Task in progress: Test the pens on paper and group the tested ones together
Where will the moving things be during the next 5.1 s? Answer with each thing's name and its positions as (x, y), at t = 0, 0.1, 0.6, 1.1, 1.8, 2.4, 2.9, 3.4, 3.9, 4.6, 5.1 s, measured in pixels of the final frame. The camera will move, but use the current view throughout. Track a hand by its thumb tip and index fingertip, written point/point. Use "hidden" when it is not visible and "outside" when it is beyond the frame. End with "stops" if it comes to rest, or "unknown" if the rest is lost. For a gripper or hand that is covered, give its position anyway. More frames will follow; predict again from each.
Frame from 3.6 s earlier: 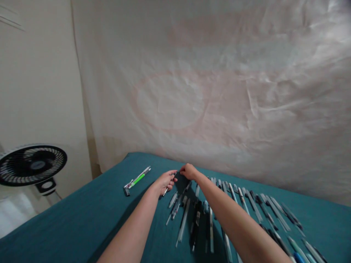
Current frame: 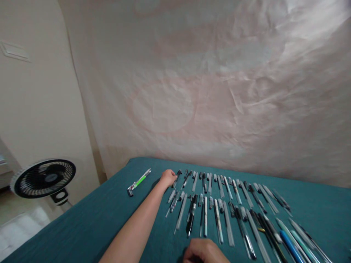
green pen: (140, 180) (140, 180) (157, 179) (178, 177) (204, 188) (206, 189) (209, 193) (210, 193) stops
gray pen grip with silver tip: (148, 173) (148, 173) (163, 169) (182, 165) (197, 172) (198, 176) (201, 179) stops
right hand: outside outside outside (188, 237)/(191, 246) (212, 199)/(206, 208) (214, 198)/(208, 206) (216, 197)/(207, 204) (214, 199)/(213, 204) stops

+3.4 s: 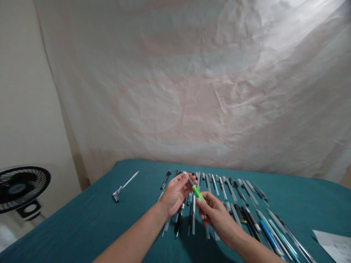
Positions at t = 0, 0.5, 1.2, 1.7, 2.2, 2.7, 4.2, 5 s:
green pen: (197, 192) (197, 193) (198, 194) (198, 194) (198, 193) (197, 197) (193, 203) (192, 202)
gray pen grip with silver tip: (190, 181) (190, 182) (188, 181) (189, 180) (190, 179) (183, 178) (159, 172) (163, 171)
left hand: (189, 176)/(191, 176) (190, 178)/(190, 179) (195, 186)/(193, 185) (196, 184)/(198, 182) (195, 183)/(197, 180) (190, 180)/(187, 182) (162, 171)/(161, 170) (167, 169)/(166, 167)
right hand: (199, 198)/(199, 203) (200, 197)/(198, 204) (198, 199)/(199, 204) (199, 198)/(199, 204) (199, 198)/(200, 205) (197, 202)/(199, 208) (193, 207)/(191, 209) (192, 206)/(191, 208)

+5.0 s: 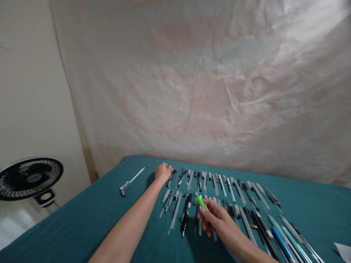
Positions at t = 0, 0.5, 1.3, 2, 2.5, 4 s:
green pen: (201, 202) (207, 199) (216, 199) (216, 200) (216, 200) (169, 171)
thin pale ink refill: (191, 189) (199, 187) (205, 190) (202, 188) (191, 176) hidden
left hand: (173, 166)/(172, 164) (202, 188)/(203, 186) (206, 188)/(206, 190) (199, 180)/(200, 184) (194, 174)/(194, 179) (172, 165)/(172, 166)
right hand: (201, 206)/(199, 208) (206, 201)/(203, 203) (208, 199)/(208, 206) (207, 201)/(207, 209) (208, 199)/(210, 208) (216, 195)/(202, 201)

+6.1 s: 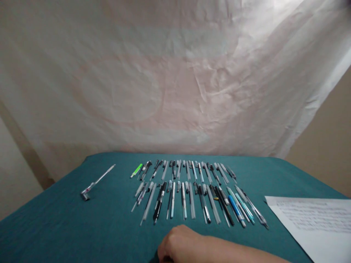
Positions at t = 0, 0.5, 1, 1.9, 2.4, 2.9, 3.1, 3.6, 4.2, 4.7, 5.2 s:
clear pen front section: hidden hidden (232, 170) (205, 189) (205, 198) (211, 201) (210, 202) (208, 196) (208, 199) (204, 194) (201, 191)
thin black ink refill: hidden hidden hidden hidden hidden (231, 170) (229, 162) (217, 166) (210, 180) (202, 177) (200, 176)
right hand: outside (201, 182)/(199, 185) (232, 168)/(234, 171) (208, 191)/(207, 191) (221, 166)/(223, 168) (236, 176)/(234, 175) (229, 167)/(227, 168) (216, 175)/(212, 173) (225, 162)/(224, 164) (230, 171)/(229, 168) (236, 175)/(234, 173)

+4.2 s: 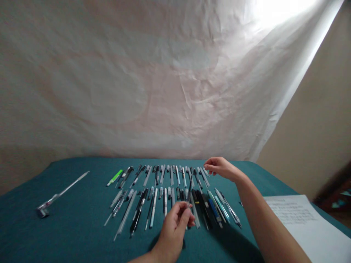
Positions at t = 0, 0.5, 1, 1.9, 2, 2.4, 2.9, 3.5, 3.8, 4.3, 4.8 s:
clear pen front section: (188, 205) (184, 200) (182, 198) (184, 199) stops
thin black ink refill: (190, 186) (183, 184) (181, 182) (187, 184) (187, 183) (187, 185) (187, 186) (187, 186) (187, 185) (188, 185) hidden
frosted pen barrel: hidden hidden hidden hidden hidden hidden (208, 173) (210, 170) (201, 159) (192, 165) (187, 180)
left hand: (190, 209)/(193, 208) (187, 203)/(187, 201) (184, 201)/(186, 199) (187, 204)/(187, 202) stops
right hand: (206, 167)/(205, 169) (212, 176)/(210, 173) (216, 180)/(214, 178) (191, 167)/(188, 169) (190, 169)/(188, 171) (196, 165)/(193, 170) (210, 175)/(205, 173) (213, 171)/(212, 172) (201, 160)/(199, 161) (194, 171)/(191, 170) (190, 185)/(188, 183)

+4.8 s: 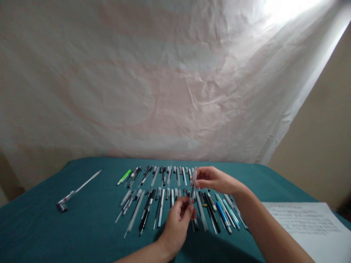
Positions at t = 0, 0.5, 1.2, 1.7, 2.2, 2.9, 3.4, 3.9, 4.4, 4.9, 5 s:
clear pen front section: (191, 201) (191, 201) (192, 201) (192, 201) (192, 201) (192, 201) (191, 200) (191, 200) (193, 200) (201, 207) (201, 206)
left hand: (194, 205)/(194, 203) (193, 204)/(194, 203) (193, 205)/(194, 204) (194, 207)/(194, 205) (193, 206)/(194, 205) (193, 206)/(195, 205) (192, 205)/(194, 204) (192, 204)/(194, 203) (195, 204)/(194, 201) (205, 228)/(212, 214) (205, 227)/(211, 214)
right hand: (197, 186)/(195, 184) (195, 185)/(194, 184) (195, 179)/(195, 179) (198, 174)/(196, 177) (199, 174)/(194, 175) (196, 178)/(194, 178) (195, 174)/(191, 175) (195, 174)/(189, 177) (192, 172)/(193, 176) (195, 170)/(196, 177) (194, 171)/(196, 178)

